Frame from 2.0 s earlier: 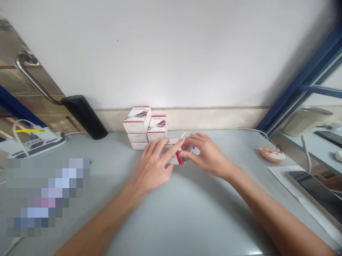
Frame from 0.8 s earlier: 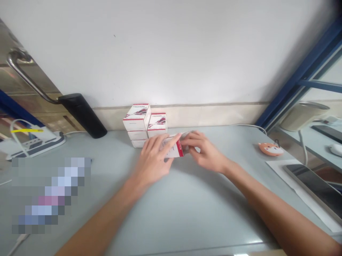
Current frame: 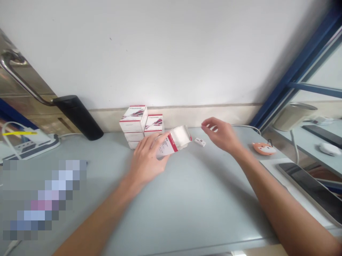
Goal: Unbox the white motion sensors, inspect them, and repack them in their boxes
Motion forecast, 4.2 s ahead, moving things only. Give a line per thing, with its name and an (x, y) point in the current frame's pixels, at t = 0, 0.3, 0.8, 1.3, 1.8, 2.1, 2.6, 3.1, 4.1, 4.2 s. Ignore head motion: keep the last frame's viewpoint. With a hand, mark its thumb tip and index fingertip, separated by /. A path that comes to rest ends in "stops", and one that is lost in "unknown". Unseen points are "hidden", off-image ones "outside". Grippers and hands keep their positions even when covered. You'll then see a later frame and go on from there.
red and white sensor box: (172, 143) (172, 144) (171, 149) (177, 147) (194, 125) (196, 130) (184, 131) stops
white motion sensor: hidden hidden (183, 141) (208, 129) (230, 117) (220, 120) (188, 146) (172, 151) (174, 163) (174, 159)
clear plastic bag: hidden hidden (184, 140) (219, 127) (241, 115) (234, 118) (189, 140) (183, 123) (187, 130) (187, 130)
small white plastic piece: (213, 129) (210, 136) (209, 137) stops
left hand: (167, 150)/(170, 135) (168, 152)/(172, 136) (173, 155)/(173, 139) (177, 153)/(175, 139) (196, 131)/(198, 121) (194, 131)/(193, 124) (176, 150)/(185, 152) (171, 148)/(177, 145) (169, 149)/(185, 152) (168, 146)/(183, 148)
right hand: (204, 129)/(203, 128) (207, 138)/(206, 138) (187, 148)/(183, 152) (224, 111)/(222, 117) (246, 114)/(246, 117) (234, 114)/(234, 117) (207, 119)/(208, 126) (205, 104)/(201, 110) (187, 144)/(183, 133) (187, 140)/(181, 134)

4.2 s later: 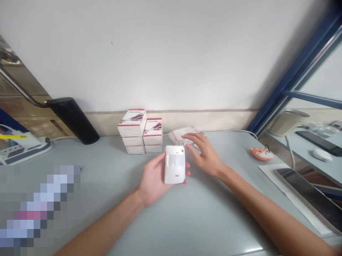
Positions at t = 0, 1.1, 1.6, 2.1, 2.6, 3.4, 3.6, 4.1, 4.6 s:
white motion sensor: (175, 165) (183, 167) (186, 171) (187, 175) (186, 177) (177, 164) (175, 164) (166, 155) (164, 155)
clear plastic bag: (181, 136) (181, 136) (181, 136) (181, 136) (181, 136) (181, 136) (181, 136) (181, 136) (188, 140)
left hand: (169, 152)/(184, 153) (177, 163)/(186, 164) (180, 163)/(192, 170) (180, 167)/(192, 170) (180, 169)/(189, 174) (171, 158)/(181, 159) (168, 160)/(179, 159) (161, 153)/(170, 149) (159, 153)/(167, 150)
right hand: (187, 146)/(181, 139) (201, 132)/(196, 140) (227, 119)/(223, 124) (238, 116)/(235, 121) (233, 117)/(235, 125) (200, 135)/(198, 137) (200, 137)/(197, 135) (194, 145)/(186, 134) (204, 136)/(201, 133)

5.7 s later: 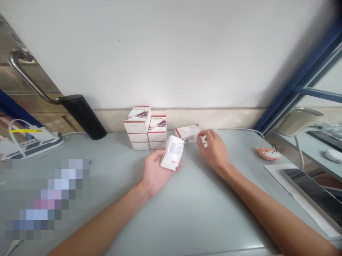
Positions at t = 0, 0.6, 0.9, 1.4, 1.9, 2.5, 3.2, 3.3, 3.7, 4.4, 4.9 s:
white motion sensor: (172, 153) (180, 159) (178, 159) (177, 158) (178, 163) (173, 153) (182, 148) (181, 148) (183, 147) (179, 150) (173, 146)
clear plastic bag: (192, 137) (191, 131) (189, 127) (190, 133) (188, 136) (183, 134) (183, 141) (181, 137) (183, 144) (179, 149) (173, 146)
left hand: (168, 152)/(177, 149) (177, 157)/(186, 154) (176, 156)/(180, 145) (176, 155)/(179, 148) (179, 158)/(181, 154) (170, 149)/(173, 143) (178, 155)/(176, 145) (179, 156)/(176, 141) (182, 161)/(179, 145) (182, 155)/(178, 146) (171, 143)/(171, 136)
right hand: (200, 139)/(198, 138) (198, 141)/(197, 142) (193, 146)/(192, 144) (192, 147)/(191, 146) (191, 149)/(190, 150) (184, 158)/(182, 159) (182, 154)/(182, 148) (182, 154)/(181, 151) (183, 159)/(180, 151) (182, 165)/(181, 160) (188, 145)/(185, 140)

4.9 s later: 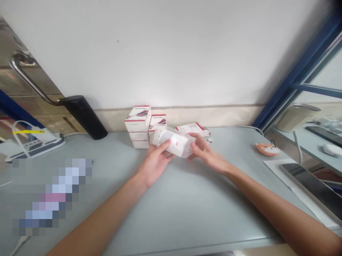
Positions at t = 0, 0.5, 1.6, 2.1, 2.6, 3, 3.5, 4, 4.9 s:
red and white sensor box: (191, 131) (191, 131) (191, 131) (191, 131) (191, 131) (189, 131) (177, 150) (181, 165) (187, 167)
white motion sensor: (173, 143) (172, 142) (177, 149) (177, 145) (193, 130) (231, 113) (196, 127) (183, 142) (183, 159)
clear plastic bag: (173, 142) (174, 141) (178, 149) (178, 145) (193, 129) (233, 111) (199, 122) (184, 138) (184, 158)
left hand: (171, 141)/(171, 133) (176, 146)/(165, 131) (167, 145)/(183, 145) (161, 136)/(175, 150) (185, 110)/(185, 125) (204, 130)/(195, 121) (190, 157)/(175, 141) (192, 163)/(172, 147) (191, 166)/(180, 159)
right hand: (188, 142)/(185, 137) (189, 140)/(193, 144) (186, 144)/(185, 149) (194, 143)/(192, 139) (189, 147)/(190, 123) (222, 117)/(232, 105) (194, 145)/(199, 125) (190, 154)/(193, 129) (208, 157)/(196, 162)

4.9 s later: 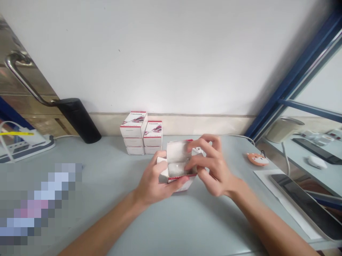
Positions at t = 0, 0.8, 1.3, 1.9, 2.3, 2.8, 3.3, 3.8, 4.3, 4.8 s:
red and white sensor box: (180, 176) (176, 171) (171, 175) (174, 172) (178, 170) (182, 166) (179, 167) (179, 171) stops
white mounting bracket: (198, 151) (203, 130) (171, 160) (175, 159) (177, 159) (182, 162) (179, 160) (180, 158) hidden hidden
small white plastic piece: (203, 148) (203, 148) (204, 148) (206, 147) (203, 136) (194, 158) hidden hidden hidden hidden
left hand: (184, 176)/(173, 169) (163, 160)/(170, 163) (163, 161)/(166, 157) (163, 160)/(169, 162) (167, 162)/(172, 163) (174, 168)/(178, 166) (171, 165)/(174, 161) (171, 162)/(174, 151) (170, 156)/(165, 150) (168, 161)/(177, 153)
right hand: (201, 167)/(189, 172) (205, 137)/(203, 135) (185, 156)/(174, 164) (205, 145)/(205, 145) (206, 141)/(201, 135) (206, 156)/(194, 156) (196, 162)/(190, 153) (192, 151)/(188, 135) (186, 155)/(181, 151) (187, 159)/(182, 159)

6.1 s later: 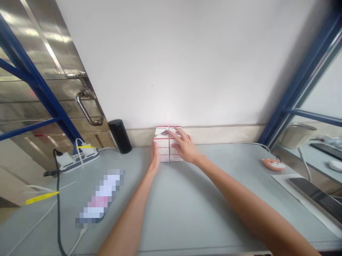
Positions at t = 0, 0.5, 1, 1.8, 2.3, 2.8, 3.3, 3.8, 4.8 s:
red and white sensor box: (175, 134) (212, 136) (241, 132) stops
red and white sensor box: (161, 137) (197, 138) (224, 133) (225, 132) (226, 131) (221, 132) (187, 146) (194, 155) (199, 162)
stack of red and white boxes: (169, 152) (205, 154) (231, 149) (235, 148) (234, 149) (233, 146) stops
left hand: (153, 141)/(157, 136) (192, 151)/(188, 140) (227, 141)/(214, 134) (228, 141)/(218, 132) (230, 142)/(230, 132) (229, 138)/(218, 131) (177, 146)/(190, 148) (194, 161)/(186, 145) (202, 173)/(200, 156)

